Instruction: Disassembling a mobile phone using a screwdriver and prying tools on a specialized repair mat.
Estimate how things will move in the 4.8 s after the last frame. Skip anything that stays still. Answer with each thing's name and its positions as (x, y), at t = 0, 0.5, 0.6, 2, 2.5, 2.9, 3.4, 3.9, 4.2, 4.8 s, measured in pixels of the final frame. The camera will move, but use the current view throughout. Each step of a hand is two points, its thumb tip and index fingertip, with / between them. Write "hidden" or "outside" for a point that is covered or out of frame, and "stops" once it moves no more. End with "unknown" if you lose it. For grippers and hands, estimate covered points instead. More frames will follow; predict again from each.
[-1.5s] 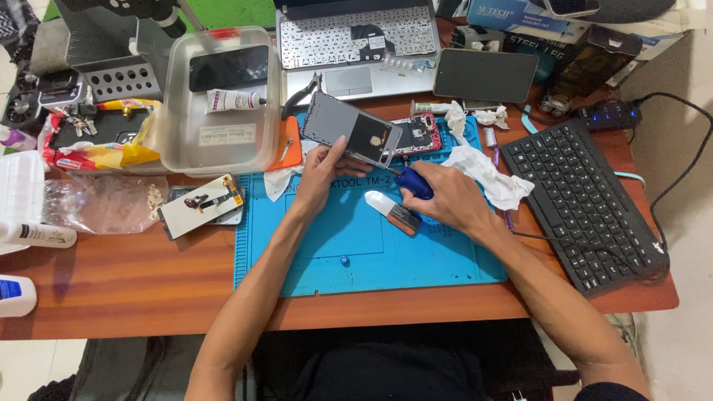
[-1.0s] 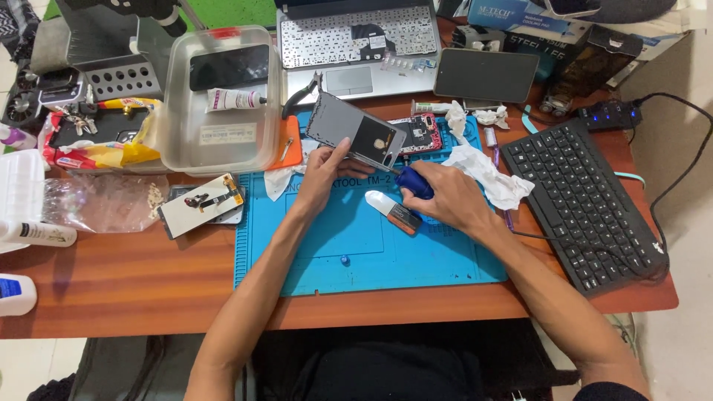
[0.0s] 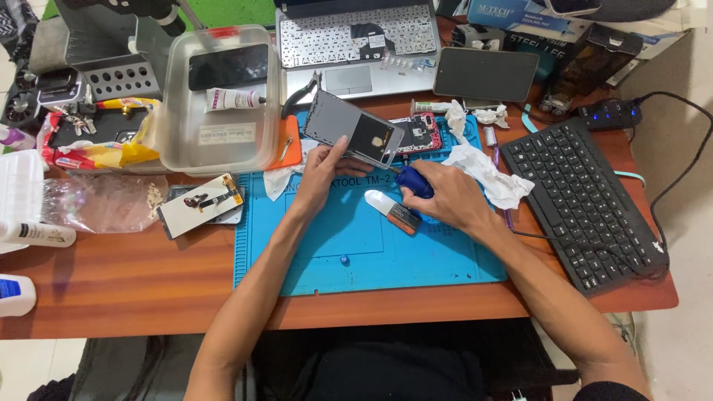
left hand: (347, 137)/(367, 153) (344, 135)/(363, 151) (344, 135)/(363, 151) (347, 135)/(365, 150) (352, 138)/(361, 153) (345, 136)/(357, 142) stops

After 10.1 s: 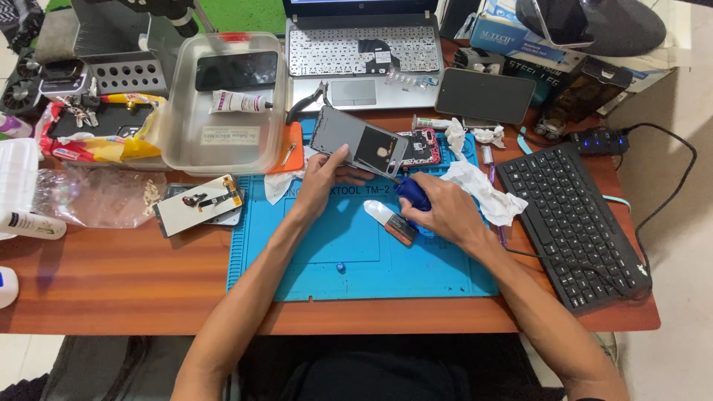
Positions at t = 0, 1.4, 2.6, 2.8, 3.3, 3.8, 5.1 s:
gray phone frame: (359, 143) (358, 163) (357, 176) stops
blue electric rotary tool with metal shaft: (413, 194) (415, 191) (417, 197) (419, 195) (425, 187) (433, 185) (434, 188)
left hand: (349, 145)/(366, 157) (360, 158)/(355, 168) (356, 174)/(349, 187) (354, 172)/(346, 185) (354, 167)/(349, 178) (357, 167)/(353, 181) (362, 172)/(365, 163)
right hand: (399, 199)/(409, 180) (398, 197)/(412, 175) (406, 209)/(411, 182) (408, 208)/(412, 180) (411, 204)/(418, 174) (419, 204)/(428, 172) (421, 206)/(428, 177)

